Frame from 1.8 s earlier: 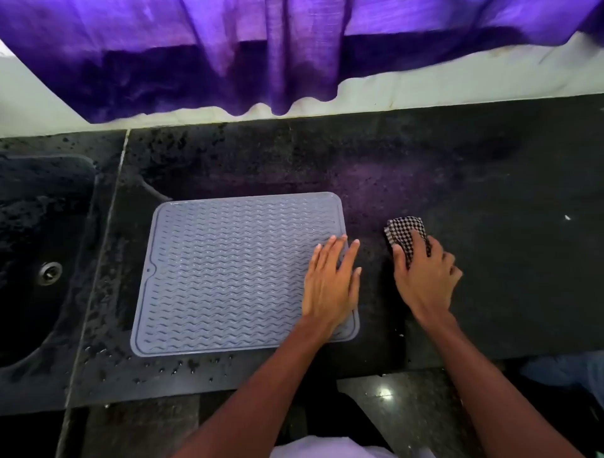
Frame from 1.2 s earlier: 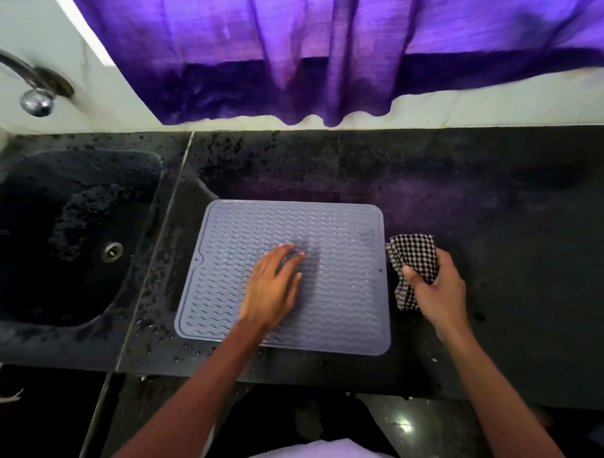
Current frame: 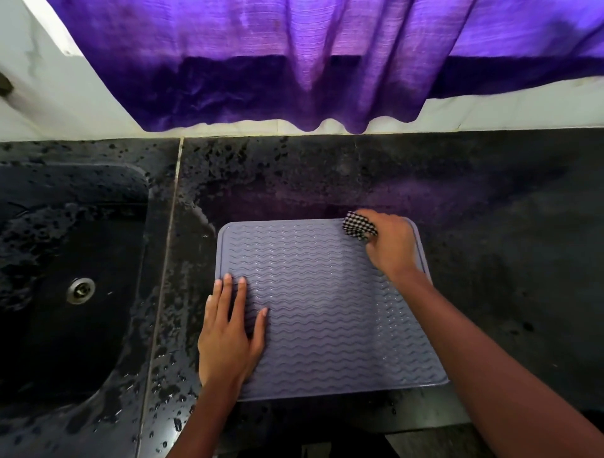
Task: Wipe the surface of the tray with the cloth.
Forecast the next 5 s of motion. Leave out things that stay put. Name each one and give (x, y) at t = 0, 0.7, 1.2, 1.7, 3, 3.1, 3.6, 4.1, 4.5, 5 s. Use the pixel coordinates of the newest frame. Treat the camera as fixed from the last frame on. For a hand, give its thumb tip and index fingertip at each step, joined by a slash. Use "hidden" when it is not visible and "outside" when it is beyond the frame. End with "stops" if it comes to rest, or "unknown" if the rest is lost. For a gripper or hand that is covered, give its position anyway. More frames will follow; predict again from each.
black-and-white checkered cloth: (361, 226) (371, 221) (308, 200) (352, 221) (317, 223) (299, 223) (218, 224) (360, 227) (325, 230) (294, 214)
right hand: (372, 246)/(359, 216) (382, 235)/(368, 209) (317, 215)/(307, 187) (363, 234)/(350, 210) (329, 234)/(310, 212) (312, 234)/(292, 212) (233, 237)/(208, 207) (374, 249)/(359, 219) (339, 245)/(318, 218) (306, 229)/(294, 199)

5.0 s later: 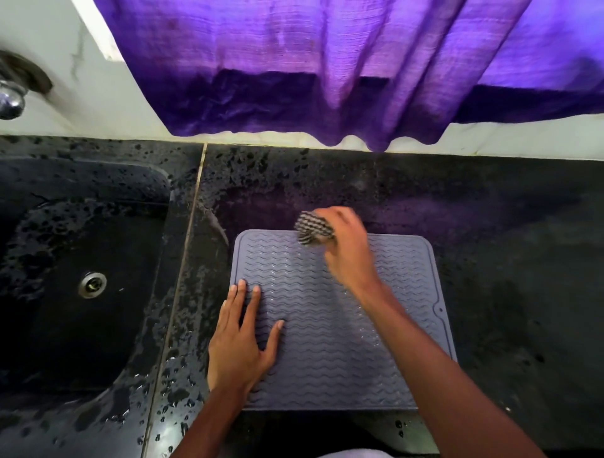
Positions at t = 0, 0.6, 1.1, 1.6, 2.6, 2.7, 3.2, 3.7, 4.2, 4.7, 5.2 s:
black-and-white checkered cloth: (314, 228) (375, 247) (277, 247) (350, 250) (347, 227) (372, 232) (358, 238) (257, 242) (339, 238) (232, 241) (307, 245)
right hand: (325, 242)/(315, 213) (391, 266)/(381, 236) (290, 252)/(278, 234) (364, 270)/(354, 239) (352, 234)/(348, 216) (381, 242)/(376, 222) (374, 253)/(359, 229) (270, 248)/(256, 229) (353, 252)/(341, 226) (243, 250)/(229, 231) (318, 255)/(307, 232)

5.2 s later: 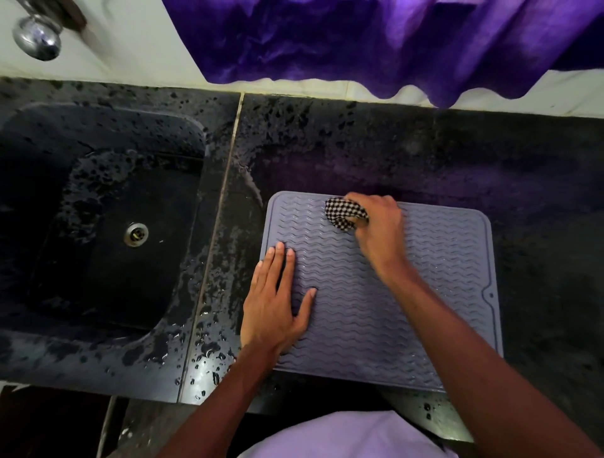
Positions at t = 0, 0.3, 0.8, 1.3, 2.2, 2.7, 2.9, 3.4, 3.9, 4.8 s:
black-and-white checkered cloth: (345, 212) (273, 209) (350, 211) (436, 231) (462, 236) (377, 235) (319, 233) (345, 212) (310, 231) (363, 221)
right hand: (357, 224)/(347, 198) (284, 222)/(270, 198) (360, 218)/(348, 196) (446, 247)/(436, 218) (474, 251)/(463, 222) (385, 243)/(374, 221) (324, 244)/(315, 219) (354, 222)/(343, 197) (321, 240)/(307, 215) (365, 233)/(364, 209)

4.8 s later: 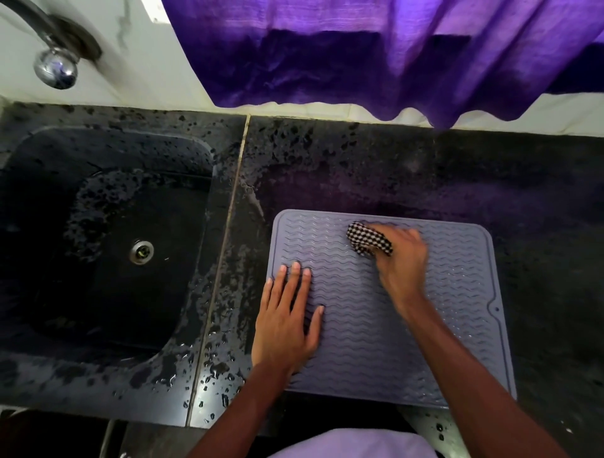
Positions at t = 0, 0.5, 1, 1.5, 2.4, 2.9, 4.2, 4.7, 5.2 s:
black-and-white checkered cloth: (368, 239) (260, 235) (368, 223) (271, 217) (407, 248) (383, 236) (363, 263) (487, 274) (389, 274)
right hand: (370, 250)/(369, 227) (263, 241)/(258, 224) (378, 238)/(371, 214) (273, 224)/(267, 206) (414, 258)/(407, 242) (400, 253)/(384, 223) (379, 269)/(355, 242) (506, 289)/(481, 260) (403, 288)/(386, 254)

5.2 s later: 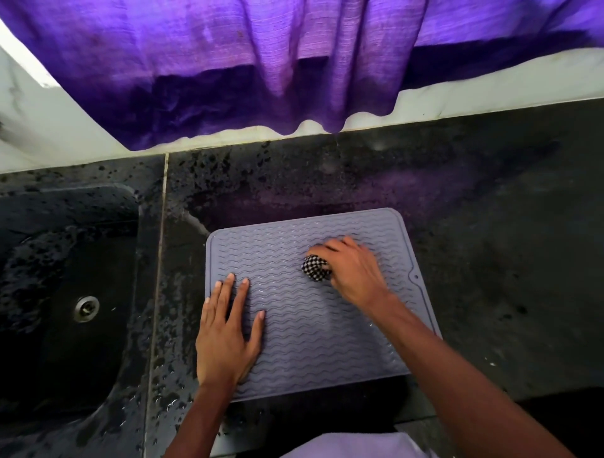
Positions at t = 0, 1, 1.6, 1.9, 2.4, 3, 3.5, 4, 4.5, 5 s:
black-and-white checkered cloth: (316, 267) (319, 255) (383, 235) (320, 264) (398, 245) (307, 265) (204, 280) (259, 261) (179, 259) (345, 262)
left hand: (259, 312)/(241, 281) (259, 314)/(241, 281) (260, 313)/(241, 281) (260, 313)/(241, 281) (260, 312)/(241, 281) (261, 325)/(245, 295) (260, 325)/(248, 305) (262, 325)/(246, 297) (261, 333)/(250, 310) (227, 275)/(227, 254)
right hand: (331, 277)/(308, 250) (326, 261)/(313, 244) (390, 243)/(380, 223) (341, 273)/(319, 250) (409, 254)/(400, 233) (322, 272)/(302, 250) (212, 279)/(196, 264) (268, 271)/(251, 248) (169, 262)/(172, 237) (340, 257)/(350, 246)

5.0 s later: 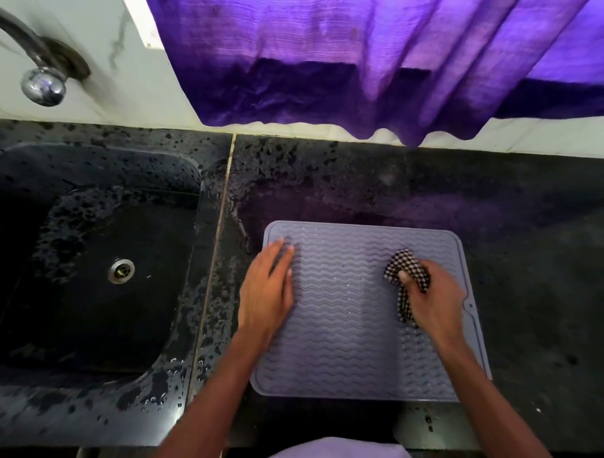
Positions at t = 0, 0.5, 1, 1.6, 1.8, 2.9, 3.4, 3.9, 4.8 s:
black-and-white checkered cloth: (407, 279) (366, 277) (308, 271) (325, 284) (281, 284) (270, 290) (326, 300) (461, 306) (476, 304)
left hand: (286, 268)/(287, 248) (286, 253)/(290, 237) (282, 248)/(295, 234) (304, 250)/(309, 227) (300, 251)/(309, 224) (296, 252)/(307, 225) (302, 299)/(291, 267) stops
right hand: (403, 274)/(413, 264) (375, 293)/(363, 266) (320, 281)/(306, 261) (336, 293)/(324, 271) (293, 287)/(279, 275) (286, 299)/(268, 277) (344, 310)/(319, 284) (479, 321)/(451, 293) (486, 314)/(463, 288)

